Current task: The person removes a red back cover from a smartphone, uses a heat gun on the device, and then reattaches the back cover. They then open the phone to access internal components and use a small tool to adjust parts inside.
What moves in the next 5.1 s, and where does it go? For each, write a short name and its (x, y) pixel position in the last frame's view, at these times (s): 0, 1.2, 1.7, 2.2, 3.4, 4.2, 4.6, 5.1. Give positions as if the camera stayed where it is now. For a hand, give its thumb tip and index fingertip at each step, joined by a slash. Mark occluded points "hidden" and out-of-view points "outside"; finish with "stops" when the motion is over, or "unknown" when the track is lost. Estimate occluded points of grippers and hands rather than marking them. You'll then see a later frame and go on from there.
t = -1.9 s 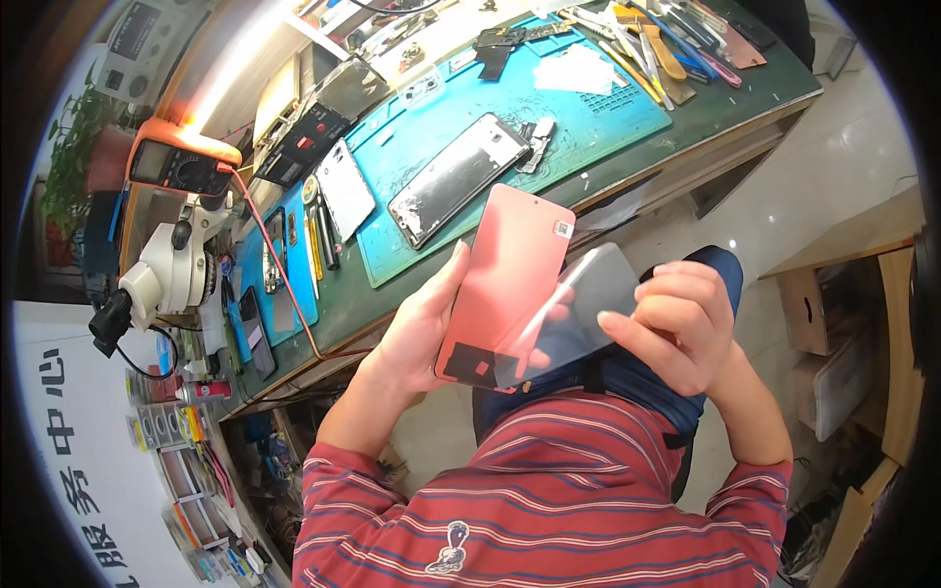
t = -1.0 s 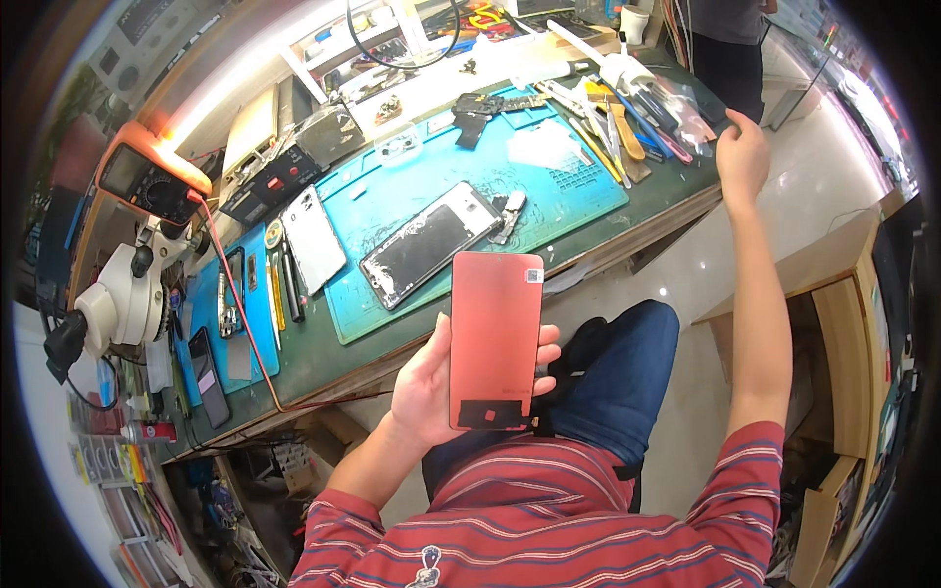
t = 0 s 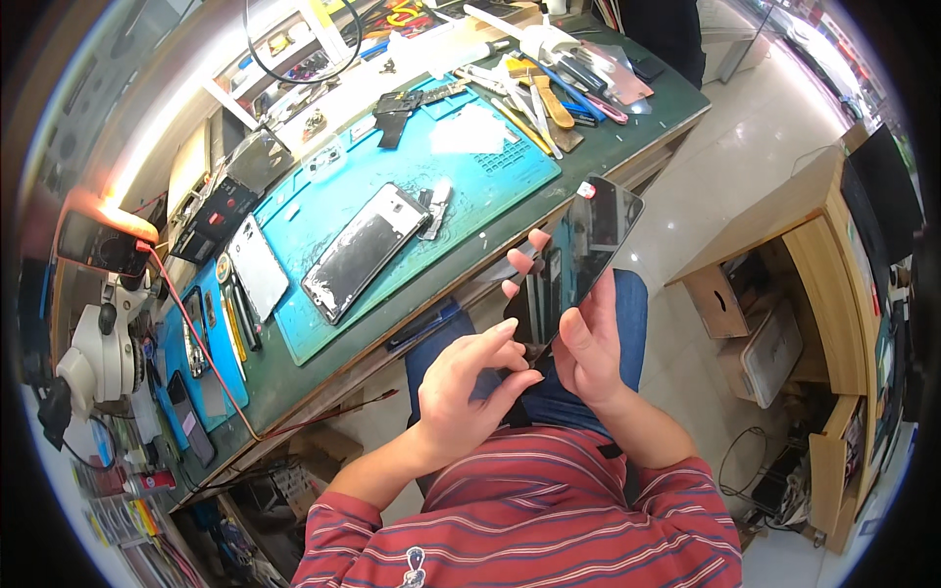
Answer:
red-backed phone screen panel: (575, 265) (589, 300) (592, 302) (537, 362) (552, 368) (545, 379) (539, 359) (598, 367)
clear protective film with sticker tab: (570, 265) (515, 289) (504, 304) (478, 368) (475, 404) (483, 411) (518, 397) (557, 380)
left hand: (540, 384)/(515, 323) (453, 318)/(434, 297) (450, 344)/(461, 339) (494, 347)/(480, 309) (491, 358)/(493, 351) (508, 388)/(498, 367) (518, 387)/(528, 375) (542, 400)/(583, 343)
right hand: (573, 313)/(576, 227) (619, 342)/(576, 253) (622, 343)/(570, 261) (554, 399)/(527, 351) (586, 376)/(537, 348) (564, 408)/(546, 377) (582, 347)/(542, 377) (604, 424)/(599, 374)

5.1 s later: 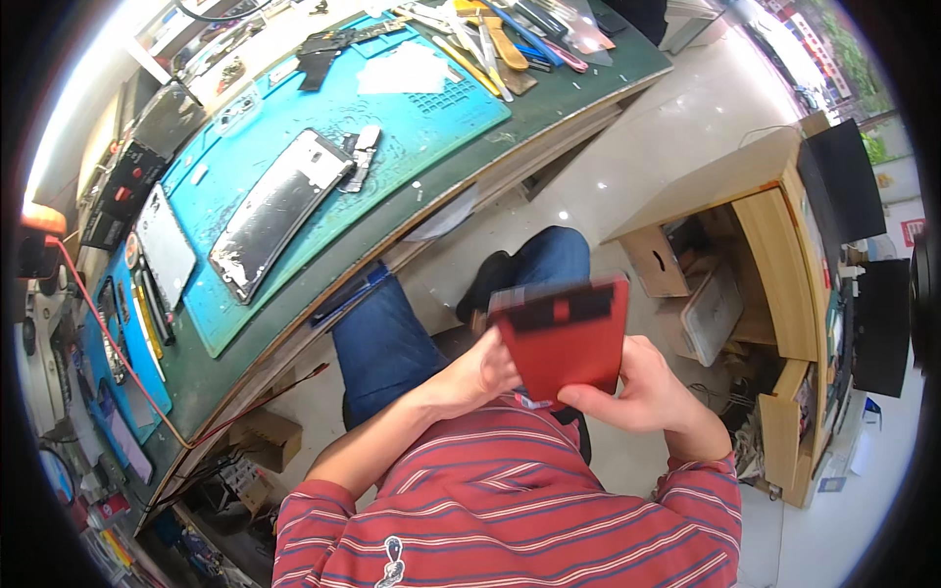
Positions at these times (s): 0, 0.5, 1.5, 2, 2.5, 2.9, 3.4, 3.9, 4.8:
red-backed phone screen panel: (565, 341) (593, 276) (595, 255) (605, 262) (624, 253) (630, 149) (492, 31) (455, 27) (455, 27)
clear protective film with sticker tab: (506, 351) (539, 331) (510, 274) (516, 276) (508, 282) (452, 374) (449, 405) (454, 264) (598, 195)
left hand: (493, 376)/(528, 307) (543, 332)/(552, 299) (538, 332)/(458, 250) (541, 335)/(469, 251) (532, 335)/(455, 255) (443, 399)/(443, 348) (443, 440)/(418, 389) (450, 316)/(445, 304) (248, 369)/(203, 355)
right hand: (565, 399)/(556, 344) (594, 334)/(603, 290) (561, 329)/(600, 250) (561, 328)/(625, 241) (579, 305)/(634, 241) (646, 161)/(633, 137) (497, 24)/(505, 11) (470, 239)/(422, 165) (596, 203)/(590, 200)

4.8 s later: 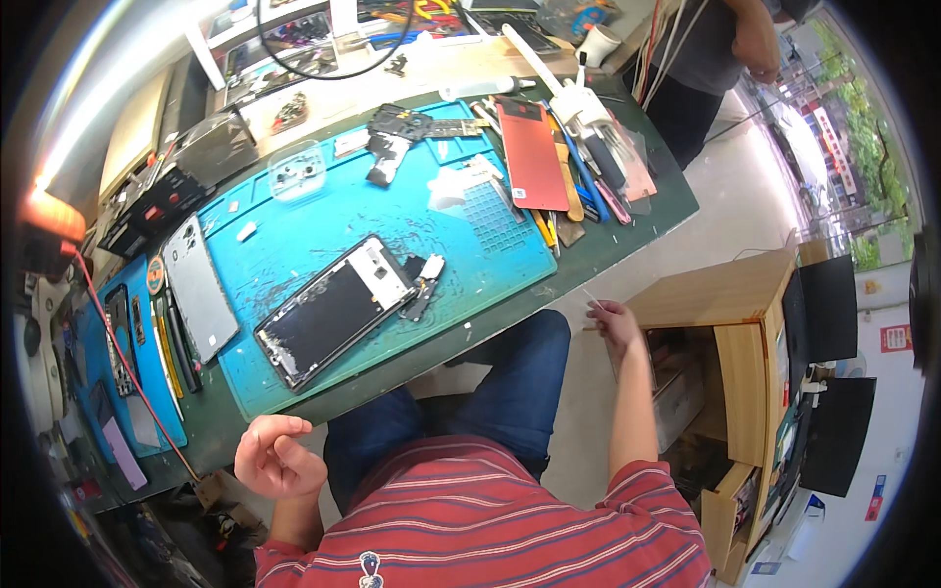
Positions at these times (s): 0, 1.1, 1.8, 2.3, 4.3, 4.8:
beige glue dispenser gun: (576, 107) (576, 107) (595, 94) (714, 97) (148, 382) (146, 374)
left hand: (279, 439)/(242, 427) (544, 364)/(585, 366) (208, 431)/(183, 410) (223, 412)/(196, 395) (260, 399)/(239, 380) (261, 401)/(242, 382)
right hand: (592, 309)/(587, 304) (554, 371)/(555, 332) (615, 120)/(634, 86) (729, 119)/(742, 87) (210, 397)/(218, 352) (202, 390)/(218, 351)

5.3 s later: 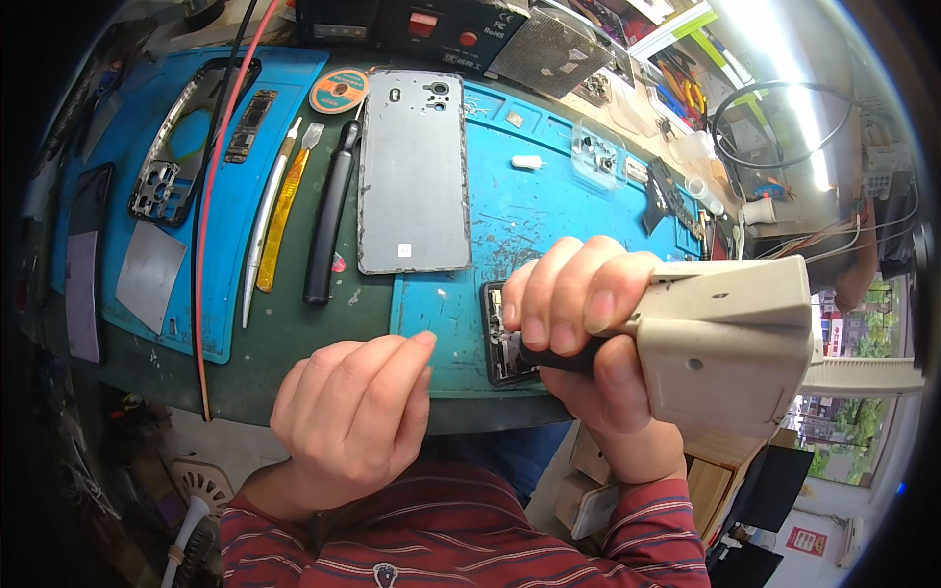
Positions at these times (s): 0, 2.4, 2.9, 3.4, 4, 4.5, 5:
beige glue dispenser gun: (716, 345) (712, 329) stops
right hand: (616, 391)/(598, 320) (613, 376)/(588, 302) (616, 369)/(587, 299) (613, 362)/(592, 299) (612, 368)/(592, 305) (599, 367)/(586, 307) (597, 371)/(588, 312)

